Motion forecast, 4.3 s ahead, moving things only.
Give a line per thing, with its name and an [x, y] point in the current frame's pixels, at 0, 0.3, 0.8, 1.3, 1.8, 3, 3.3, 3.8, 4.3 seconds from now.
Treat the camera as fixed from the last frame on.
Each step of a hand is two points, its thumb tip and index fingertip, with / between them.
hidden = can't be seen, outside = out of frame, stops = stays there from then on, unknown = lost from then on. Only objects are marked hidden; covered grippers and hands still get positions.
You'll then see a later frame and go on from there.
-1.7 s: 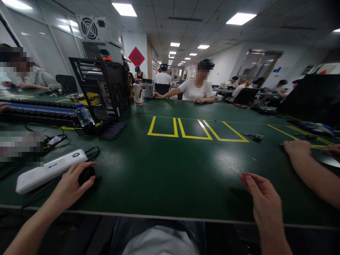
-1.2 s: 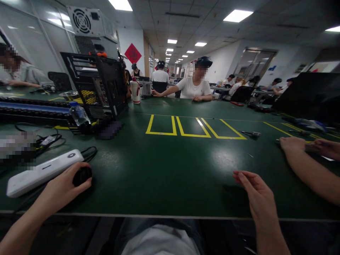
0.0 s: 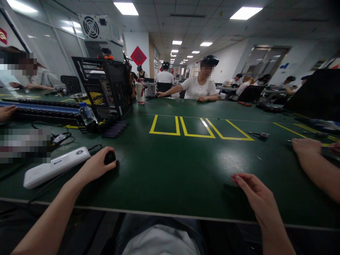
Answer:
small black rounded device: [109, 158] [146, 142] [172, 136] [174, 143] [173, 143] [171, 150] [170, 155] [169, 152] [170, 151]
left hand: [117, 161]/[115, 152] [150, 147]/[149, 139] [175, 141]/[176, 133] [178, 151]/[178, 137] [177, 151]/[177, 136] [176, 158]/[175, 142] stops
right hand: [237, 178]/[235, 176] [223, 175]/[223, 172] [174, 132]/[173, 133] [176, 147]/[176, 140] [177, 143]/[176, 138] [174, 149]/[175, 146] [173, 154]/[171, 149] stops

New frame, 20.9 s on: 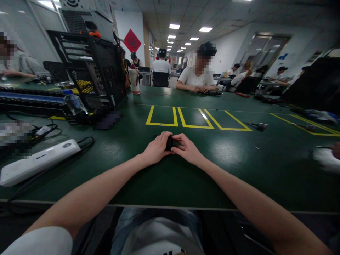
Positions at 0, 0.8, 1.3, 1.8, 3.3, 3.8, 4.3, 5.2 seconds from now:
small black rounded device: [169, 143] [170, 142] [170, 143] [171, 142] [134, 216] hidden hidden [157, 137]
left hand: [173, 152]/[173, 136] [174, 152]/[173, 136] [171, 152]/[173, 136] [173, 151]/[171, 134] [131, 231]/[153, 210] unknown
right hand: [173, 149]/[172, 140] [173, 147]/[172, 139] [175, 150]/[171, 140] [177, 150]/[173, 137] [151, 251]/[147, 199] [185, 189]/[187, 164] [234, 169]/[233, 164] [187, 150]/[185, 147]

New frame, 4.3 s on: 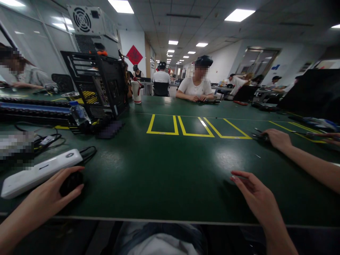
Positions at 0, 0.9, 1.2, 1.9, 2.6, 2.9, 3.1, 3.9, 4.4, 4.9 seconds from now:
small black rounded device: hidden [158, 146] [167, 140] [165, 142] [167, 143] stops
right hand: [235, 179]/[234, 173] [188, 159]/[185, 156] [171, 136]/[170, 137] [171, 143]/[169, 139] [172, 147]/[172, 139] [172, 144]/[172, 140] [172, 145]/[171, 139] [171, 148]/[172, 142] [171, 146]/[171, 141] [172, 145]/[171, 139]

